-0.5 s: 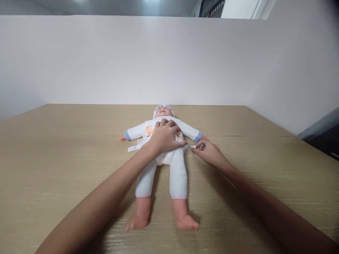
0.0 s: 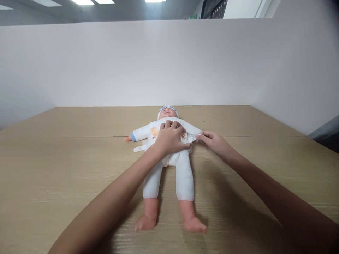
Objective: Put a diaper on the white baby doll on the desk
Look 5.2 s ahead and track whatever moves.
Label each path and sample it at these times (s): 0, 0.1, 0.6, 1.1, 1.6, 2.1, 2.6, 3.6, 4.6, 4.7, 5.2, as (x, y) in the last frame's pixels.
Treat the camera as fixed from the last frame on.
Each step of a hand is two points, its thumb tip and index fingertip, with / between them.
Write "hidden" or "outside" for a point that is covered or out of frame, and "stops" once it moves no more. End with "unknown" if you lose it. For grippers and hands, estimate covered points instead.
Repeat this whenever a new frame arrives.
white diaper with orange print: (170, 150) (170, 150) (169, 150) (169, 150) (169, 148) (167, 149) (169, 151) (166, 150) (165, 149) (163, 150) (169, 150)
left hand: (190, 145)/(185, 135) (190, 145)/(184, 135) (190, 143)/(184, 134) (187, 142)/(183, 134) (164, 130)/(165, 121) (142, 147)/(138, 148) (142, 145)/(137, 146) (157, 131)/(155, 128) (153, 130)/(151, 130) (150, 133)/(150, 131) (168, 166)/(157, 168)
right hand: (195, 136)/(199, 142) (189, 132)/(192, 139) (179, 132)/(184, 138) (180, 130)/(181, 135) (186, 149)/(178, 134) (159, 135)/(156, 125) (149, 134)/(143, 137) (152, 139)/(161, 137) (169, 131)/(164, 130) (170, 139)/(164, 141) (177, 168)/(180, 170)

